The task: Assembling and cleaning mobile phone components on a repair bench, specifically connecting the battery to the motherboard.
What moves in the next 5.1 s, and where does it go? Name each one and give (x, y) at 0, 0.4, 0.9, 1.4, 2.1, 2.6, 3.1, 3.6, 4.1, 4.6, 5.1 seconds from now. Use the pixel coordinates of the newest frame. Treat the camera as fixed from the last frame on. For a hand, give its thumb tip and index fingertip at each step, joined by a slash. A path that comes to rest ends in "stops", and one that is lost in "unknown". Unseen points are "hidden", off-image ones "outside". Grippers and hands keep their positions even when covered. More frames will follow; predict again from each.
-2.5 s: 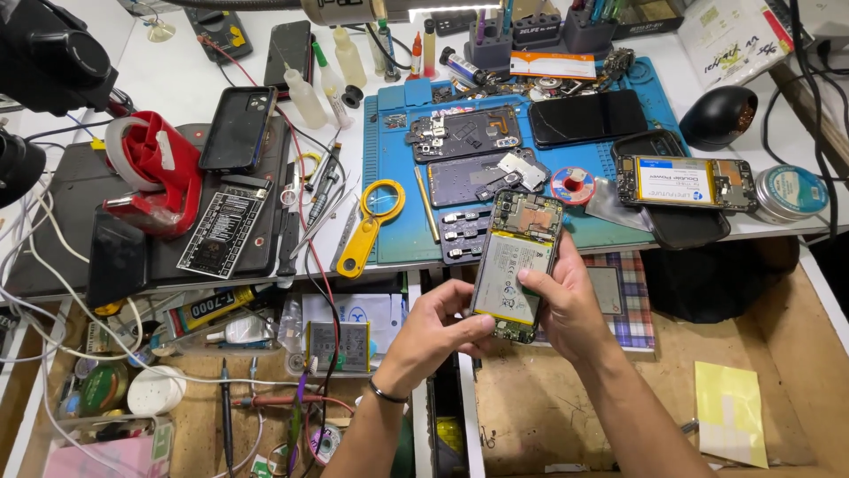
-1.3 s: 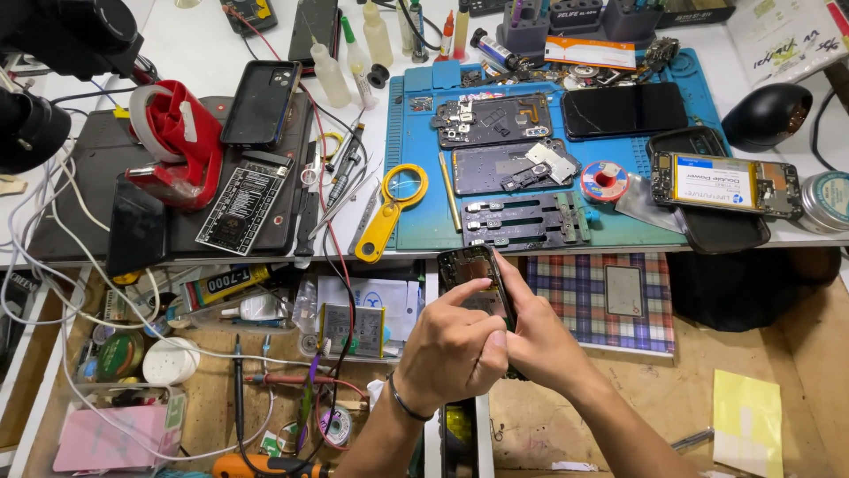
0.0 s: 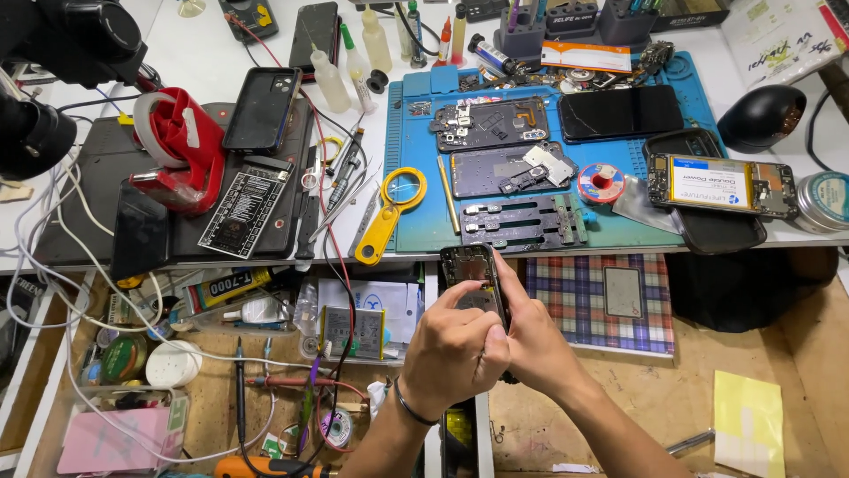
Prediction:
opened phone with exposed battery: (478, 295) (481, 295) (482, 299) (478, 301) (480, 299) (482, 300) (461, 298) (477, 311) (469, 318) (473, 325) (482, 325)
left hand: (494, 330)/(480, 353) (495, 331)/(481, 355) (479, 320)/(459, 345) (475, 323)/(455, 348) (488, 330)/(471, 351) (509, 346)/(495, 367) (481, 327)/(467, 349) (472, 288)/(403, 227) (481, 289)/(425, 227) (485, 287)/(439, 229) (489, 296)/(449, 226)
right hand: (487, 337)/(493, 247) (486, 333)/(494, 245) (481, 313)/(491, 242) (478, 322)/(490, 247) (484, 327)/(494, 247) (495, 340)/(499, 249) (472, 348)/(476, 255) (477, 319)/(486, 251) (471, 329)/(479, 257) (485, 318)/(474, 264) (499, 295)/(473, 283)

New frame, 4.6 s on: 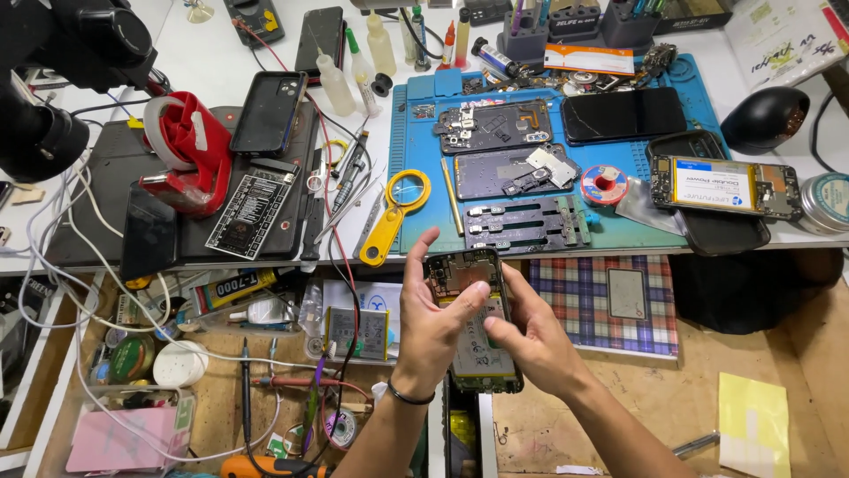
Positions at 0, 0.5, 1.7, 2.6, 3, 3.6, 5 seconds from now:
opened phone with exposed battery: (475, 321) (484, 321) (485, 314) (480, 300) (483, 296) (479, 299) (494, 315)
left hand: (488, 284)/(442, 227) (491, 293)/(452, 224) (475, 294)/(475, 265) (506, 333)/(483, 350) (509, 333)/(490, 352) (500, 324)/(481, 343) (493, 296)/(503, 294)
right hand: (487, 315)/(476, 261) (501, 292)/(475, 280) (494, 299)/(479, 259) (495, 301)/(490, 266) (494, 315)/(490, 258) (495, 326)/(482, 262) (518, 292)/(494, 268)

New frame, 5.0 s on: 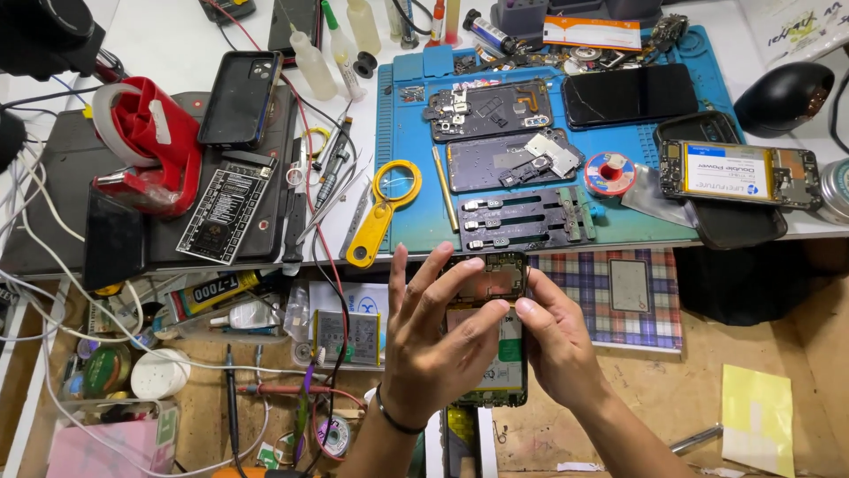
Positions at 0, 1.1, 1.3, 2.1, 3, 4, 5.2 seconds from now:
opened phone with exposed battery: (494, 329) (478, 334) (477, 338) stops
left hand: (493, 309)/(504, 310) (487, 316)/(400, 230) (479, 318)/(400, 227) (484, 309)/(395, 227) (486, 310)/(407, 226) stops
right hand: (519, 302)/(492, 273) (511, 305)/(483, 289) (511, 305)/(481, 292) (505, 318)/(478, 282) (502, 307)/(477, 290) (497, 313)/(476, 295) (496, 316)/(467, 294)

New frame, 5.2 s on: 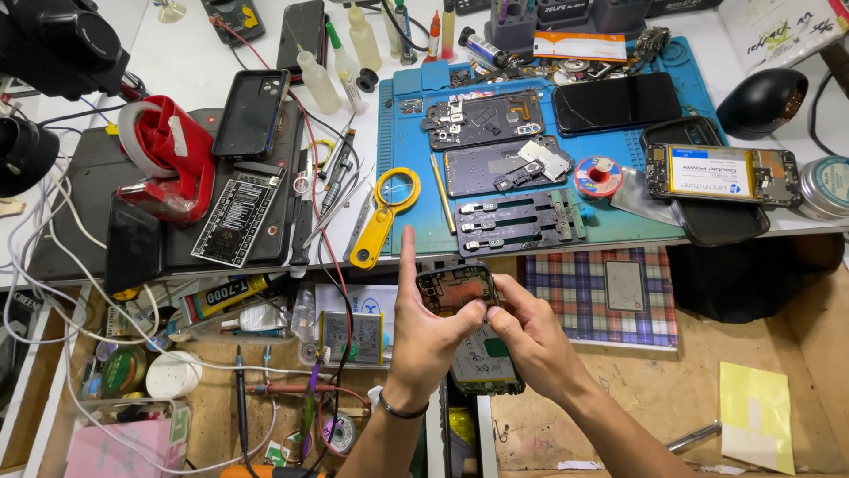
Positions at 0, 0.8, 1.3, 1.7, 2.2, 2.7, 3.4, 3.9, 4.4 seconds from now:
opened phone with exposed battery: (474, 333) (482, 323) (481, 327) (480, 327) (477, 328) (476, 329) (476, 330) (522, 272) (524, 248)
left hand: (479, 303)/(406, 226) (483, 304)/(430, 224) (484, 297)/(429, 225) (484, 299)/(430, 225) (480, 293)/(434, 227) (477, 291)/(434, 228) (479, 290)/(424, 218) (467, 275)/(478, 252) (468, 276)/(478, 249)
right hand: (488, 306)/(462, 288) (503, 290)/(487, 288) (502, 297)/(482, 284) (500, 297)/(481, 281) (488, 297)/(475, 281) (487, 302)/(472, 280) (481, 297)/(469, 266) (547, 247)/(543, 224) (512, 277)/(514, 241)

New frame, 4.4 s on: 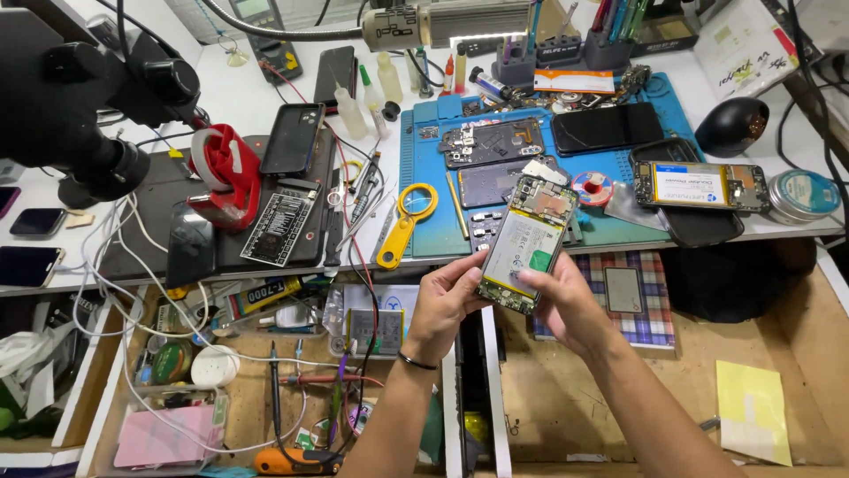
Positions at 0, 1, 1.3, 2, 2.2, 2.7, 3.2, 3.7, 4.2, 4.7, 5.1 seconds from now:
opened phone with exposed battery: (527, 244) (545, 226) (581, 216) (577, 222) (585, 218) (585, 221) (583, 220) (574, 226) stops
white charging cable: (199, 339) (199, 339) (199, 339) (199, 339) (199, 339) (199, 339) (199, 339) (199, 339) (204, 337) (201, 319) (213, 295)
left hand: (479, 269)/(488, 247) (453, 254)/(451, 229) (379, 266)/(361, 235) (249, 324)/(256, 301) (357, 368)/(351, 341) (320, 367)/(315, 363) (358, 371)/(358, 358) (246, 367)/(248, 330) (288, 372)/(294, 342) (224, 354)/(227, 339) (307, 351)/(315, 336)
right hand: (517, 267)/(518, 239) (513, 278)/(520, 239) (539, 260)/(563, 203) (540, 259)/(565, 204) (541, 261)/(566, 207) (541, 261)/(566, 211) (542, 262)/(566, 209) (538, 262)/(556, 211) (538, 261)/(556, 212) (540, 261)/(561, 210) (533, 266)/(552, 218)

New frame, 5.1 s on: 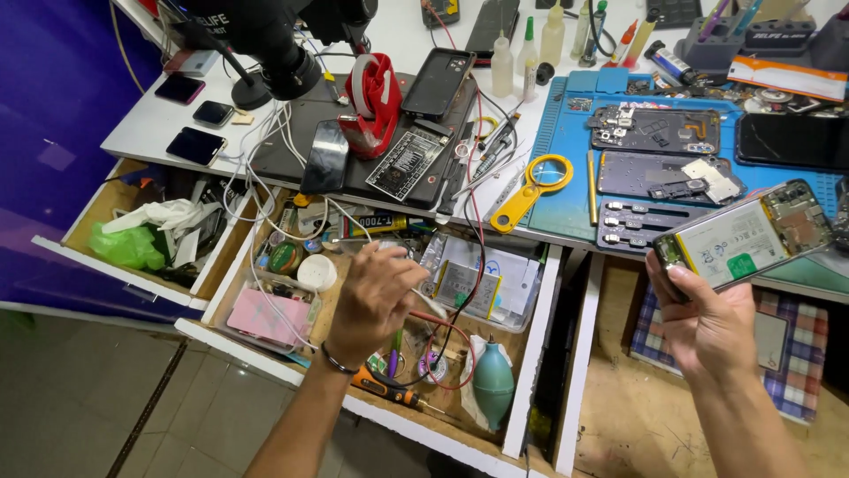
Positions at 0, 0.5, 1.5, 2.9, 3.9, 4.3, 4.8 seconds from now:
opened phone with exposed battery: (743, 240) (726, 242) (584, 163) (547, 162) (546, 151) (530, 143) (530, 148)
white charging cable: (340, 210) (331, 205) (351, 173) stops
left hand: (409, 285)/(422, 272) (405, 258)/(389, 283) (499, 213)/(492, 199) (488, 214)/(482, 207) (489, 213)/(483, 208) (487, 212)/(481, 206) (472, 207)/(474, 229)
right hand: (673, 274)/(711, 229) (656, 279)/(694, 233) (535, 191)/(557, 163) (501, 198)/(520, 174) (495, 201)/(519, 173) (481, 191)/(501, 164) (481, 196)/(505, 168)

